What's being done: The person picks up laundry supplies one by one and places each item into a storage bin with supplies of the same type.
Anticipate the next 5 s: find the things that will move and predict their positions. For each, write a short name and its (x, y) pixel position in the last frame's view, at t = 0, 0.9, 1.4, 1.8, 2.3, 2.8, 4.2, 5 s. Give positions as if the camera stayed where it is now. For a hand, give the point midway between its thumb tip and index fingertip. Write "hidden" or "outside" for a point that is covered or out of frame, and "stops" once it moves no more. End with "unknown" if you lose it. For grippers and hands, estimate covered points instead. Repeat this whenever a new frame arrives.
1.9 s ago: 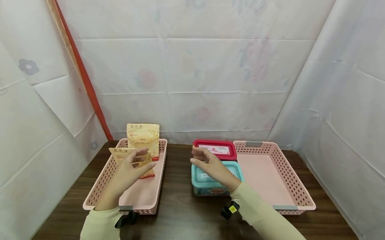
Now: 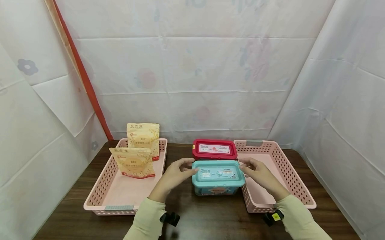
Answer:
teal plastic box: (218, 177) (218, 177) (218, 178) (212, 179) (205, 181) (202, 183) stops
left hand: (191, 165) (191, 169) (190, 170) (184, 172) (177, 174) (174, 176) stops
right hand: (235, 164) (235, 168) (234, 169) (229, 171) (222, 173) (219, 175) stops

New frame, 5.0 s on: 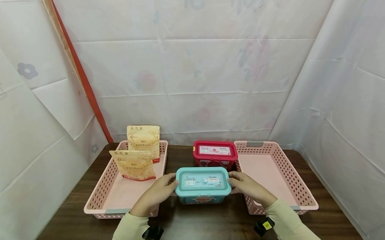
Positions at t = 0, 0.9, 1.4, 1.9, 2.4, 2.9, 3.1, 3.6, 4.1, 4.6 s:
teal plastic box: (203, 185) (207, 177) (209, 171) (212, 168) (223, 166) (240, 163) (249, 162) (267, 162) (278, 161) (276, 159)
left hand: (173, 179) (175, 170) (175, 164) (177, 161) (189, 157) (207, 155) (216, 155) (234, 155) (246, 155) (245, 153)
right hand: (221, 178) (226, 170) (231, 163) (235, 161) (244, 160) (263, 160) (271, 160) (290, 160) unknown

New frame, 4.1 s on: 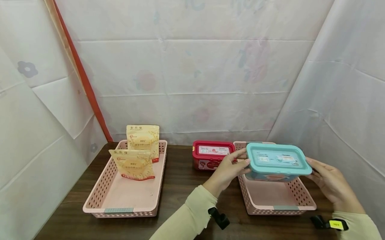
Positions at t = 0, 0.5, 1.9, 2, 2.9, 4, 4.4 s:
teal plastic box: (277, 161) (275, 159) (266, 153) (265, 154) (262, 156) stops

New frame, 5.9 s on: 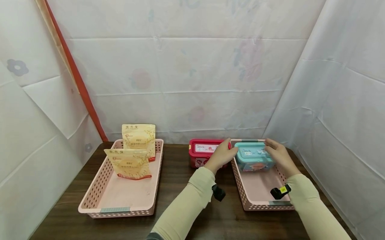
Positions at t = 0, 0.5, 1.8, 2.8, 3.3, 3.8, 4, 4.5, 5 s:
red plastic box: (207, 152) (207, 152) (211, 154) (210, 154) (208, 157) (206, 160) (206, 163) (205, 172) (204, 179)
left hand: (230, 142) (207, 137) (188, 139) (186, 146) (183, 149) (180, 153) (180, 156) (178, 166) (176, 174)
right hand: (260, 141) (241, 141) (223, 147) (223, 146) (221, 149) (220, 153) (219, 155) (220, 164) (220, 172)

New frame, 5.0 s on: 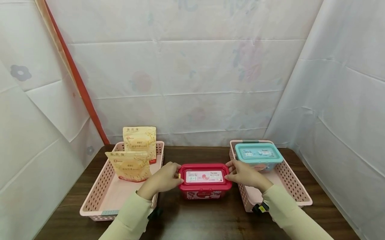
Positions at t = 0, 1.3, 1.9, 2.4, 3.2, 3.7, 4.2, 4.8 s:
red plastic box: (205, 181) (204, 187) (204, 187) (203, 187) (204, 180) (205, 175) (209, 171) (219, 169)
left hand: (177, 176) (175, 183) (175, 184) (175, 183) (172, 173) (173, 168) (176, 165) (187, 163)
right hand: (220, 173) (222, 177) (223, 179) (223, 180) (225, 173) (229, 167) (232, 164) (243, 163)

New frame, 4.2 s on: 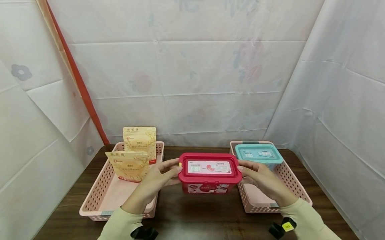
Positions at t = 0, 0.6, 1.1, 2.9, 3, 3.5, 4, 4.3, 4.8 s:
red plastic box: (209, 172) (219, 170) (239, 170) (276, 172) (275, 173) (271, 176) (270, 177) stops
left hand: (176, 165) (187, 163) (206, 164) (246, 167) (246, 168) (244, 171) (244, 173) stops
right hand: (232, 165) (243, 163) (263, 164) (296, 169) (293, 168) (293, 171) (290, 172) stops

